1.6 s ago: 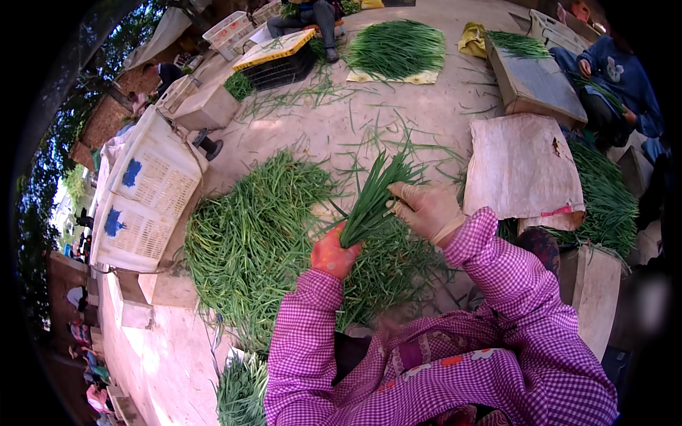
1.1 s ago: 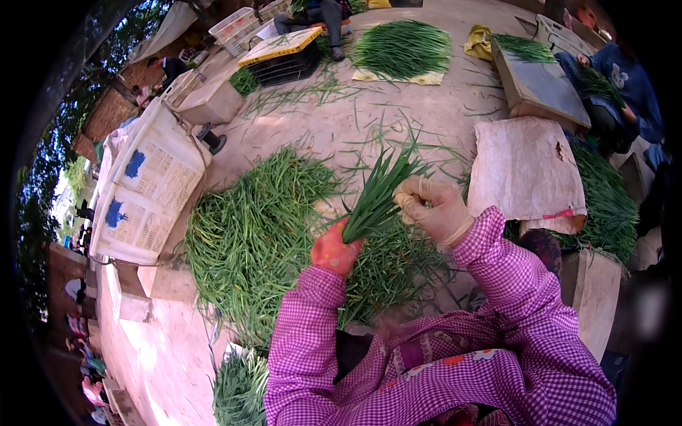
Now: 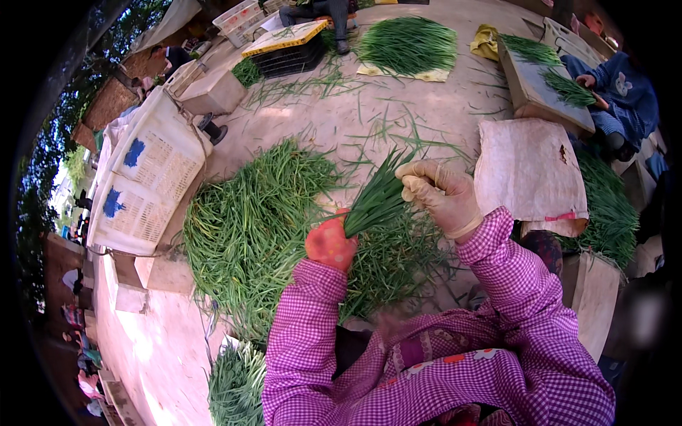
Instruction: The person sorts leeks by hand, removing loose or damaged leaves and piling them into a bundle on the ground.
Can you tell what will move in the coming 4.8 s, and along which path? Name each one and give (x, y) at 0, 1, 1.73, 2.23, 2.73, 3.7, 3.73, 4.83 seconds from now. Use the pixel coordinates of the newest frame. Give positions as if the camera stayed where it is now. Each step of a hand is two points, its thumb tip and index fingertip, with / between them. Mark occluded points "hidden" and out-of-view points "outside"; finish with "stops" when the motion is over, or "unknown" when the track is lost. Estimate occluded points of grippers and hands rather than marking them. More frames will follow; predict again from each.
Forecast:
bunch of green leeks: (370, 208) (362, 223) (365, 222) (361, 226) (362, 232) (347, 208) (349, 208) (375, 200)
single leek leaf: hidden hidden (331, 308) (319, 394) hidden hidden hidden hidden
left hand: (352, 231)/(347, 211) (348, 237)/(352, 204) (352, 229)/(359, 205) (344, 233)/(353, 206) (351, 228)/(361, 208) (321, 231)/(325, 196) (321, 231)/(326, 196) (354, 231)/(350, 211)
right hand: (406, 187)/(401, 179) (415, 169)/(410, 170) (364, 289)/(364, 281) (360, 355)/(353, 336) (402, 222)/(402, 207) (427, 177)/(442, 168) (425, 181)/(440, 172) (428, 161)/(426, 168)

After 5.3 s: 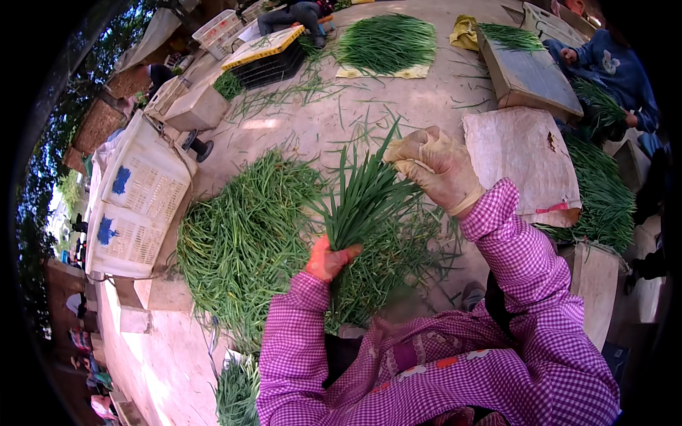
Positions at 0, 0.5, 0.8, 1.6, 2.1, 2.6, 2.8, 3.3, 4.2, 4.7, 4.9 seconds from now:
left hand: (359, 249)/(357, 229) (368, 255)/(366, 246) (363, 251)/(366, 243) (351, 241)/(367, 251) (357, 244)/(364, 246) (361, 246)/(364, 246) (363, 248)/(367, 247) (362, 249)/(364, 248) (349, 248)/(358, 243) (367, 259)/(363, 243) (362, 257)/(361, 238)
right hand: (402, 166)/(395, 154) (391, 197)/(390, 187) (394, 169)/(391, 173) (413, 149)/(412, 143) (399, 172)/(401, 168) (402, 170)/(397, 156) (400, 174)/(397, 161) (398, 164)/(398, 169) (434, 131)/(432, 139) (407, 158)/(411, 158) (415, 152)/(425, 147)

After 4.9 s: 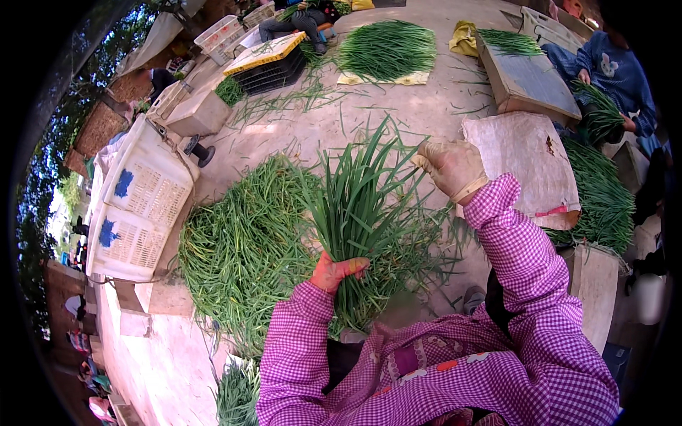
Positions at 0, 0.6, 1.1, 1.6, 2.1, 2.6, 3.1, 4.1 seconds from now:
bunch of green leeks: (348, 229) (354, 234) (373, 236) (320, 229) (325, 231) (324, 230) (332, 235) (329, 235)
left hand: (365, 261)/(363, 243) (368, 266)/(366, 246) (358, 267)/(359, 242) (298, 247)/(297, 217) (302, 245)/(302, 216) (301, 246)/(302, 216) (313, 242)/(317, 221) (308, 243)/(311, 220)
right hand: (416, 158)/(425, 153) (424, 140)/(423, 134) (435, 128)/(430, 131) (410, 175)/(407, 178) (382, 197)/(382, 198) (381, 196)/(391, 186) (380, 189)/(386, 192) (397, 156)/(397, 161)

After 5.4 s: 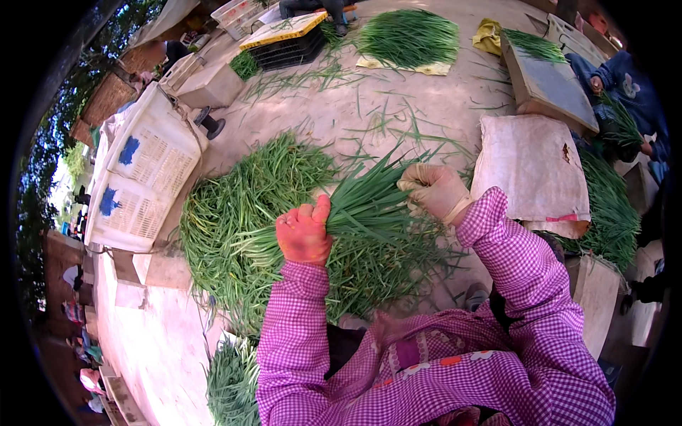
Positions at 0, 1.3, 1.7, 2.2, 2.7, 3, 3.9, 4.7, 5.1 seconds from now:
bunch of green leeks: (341, 216) (318, 201) (332, 210) (361, 212) (358, 212) (361, 218) (364, 218) (370, 224) (369, 224)
left hand: (318, 227)/(324, 198) (336, 196)/(344, 187) (350, 205)/(352, 194) (386, 222)/(383, 215) (372, 214)/(375, 210) (378, 220)/(379, 223) (385, 223)/(379, 221) (367, 214)/(385, 233) (378, 214)/(394, 223)
right hand: (400, 187)/(401, 187) (379, 262)/(379, 222) (383, 282)/(382, 248) (379, 206)/(390, 195) (382, 257)/(395, 257) (383, 217)/(380, 205) (382, 240)/(388, 239) (392, 196)/(392, 180) (401, 177)/(402, 164)

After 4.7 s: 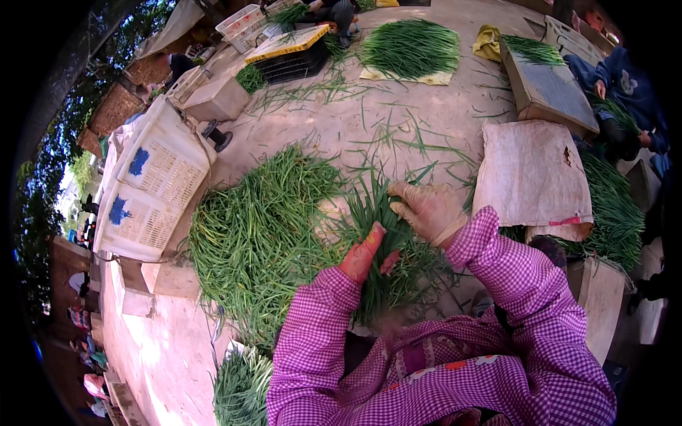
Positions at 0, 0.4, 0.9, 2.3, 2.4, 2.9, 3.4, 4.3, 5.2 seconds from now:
bunch of green leeks: (375, 234) (374, 234) (377, 236) (374, 232) (373, 231) (379, 224) (368, 221) (378, 235) (342, 227)
left hand: (371, 225)/(389, 242) (382, 224)/(398, 233) (392, 231)/(395, 243) (389, 230)/(388, 231) (389, 231)/(386, 231) (388, 235)/(381, 221) (385, 228)/(381, 217) (401, 244)/(397, 233) (346, 228)/(345, 204)
right hand: (395, 206)/(395, 191) (403, 187)/(404, 175) (396, 210)/(397, 194) (407, 222)/(407, 209) (405, 221)/(402, 210) (409, 209)/(410, 196) (417, 187)/(413, 184) (391, 228)/(389, 209) (388, 306)/(392, 295)

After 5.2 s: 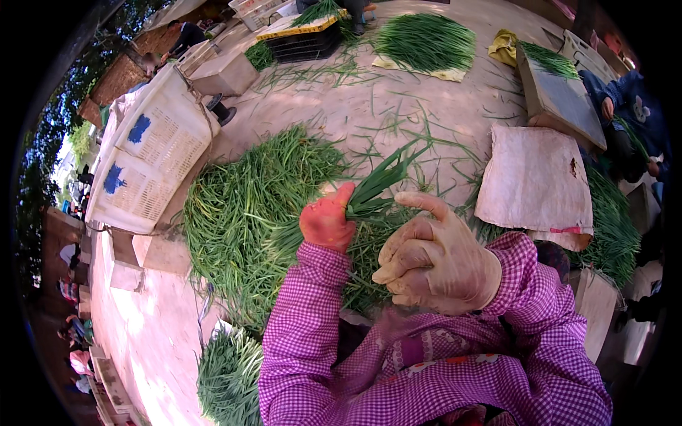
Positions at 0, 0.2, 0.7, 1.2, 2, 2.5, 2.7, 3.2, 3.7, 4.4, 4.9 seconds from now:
bunch of green leeks: (346, 210) (338, 209) (348, 215) (354, 222) (348, 218) (232, 273) (191, 337) (246, 408) (268, 413) stops
left hand: (352, 211)/(353, 185) (338, 210)/(340, 181) (349, 208)/(350, 188) (362, 218)/(368, 195) (380, 215)/(383, 204) (256, 252)/(251, 244) (204, 329)/(185, 317) (222, 416)/(224, 410) (251, 420)/(256, 410) outside (291, 390)/(274, 387)
right hand: (399, 293)/(403, 283) (417, 219)/(420, 206) (399, 267)/(397, 256) (414, 208)/(422, 199) (472, 143)/(466, 147) (450, 139)/(447, 144) (441, 162)/(439, 168) (443, 192)/(443, 191) (438, 208)/(439, 210) (437, 207)/(437, 205) (450, 222)/(447, 219)

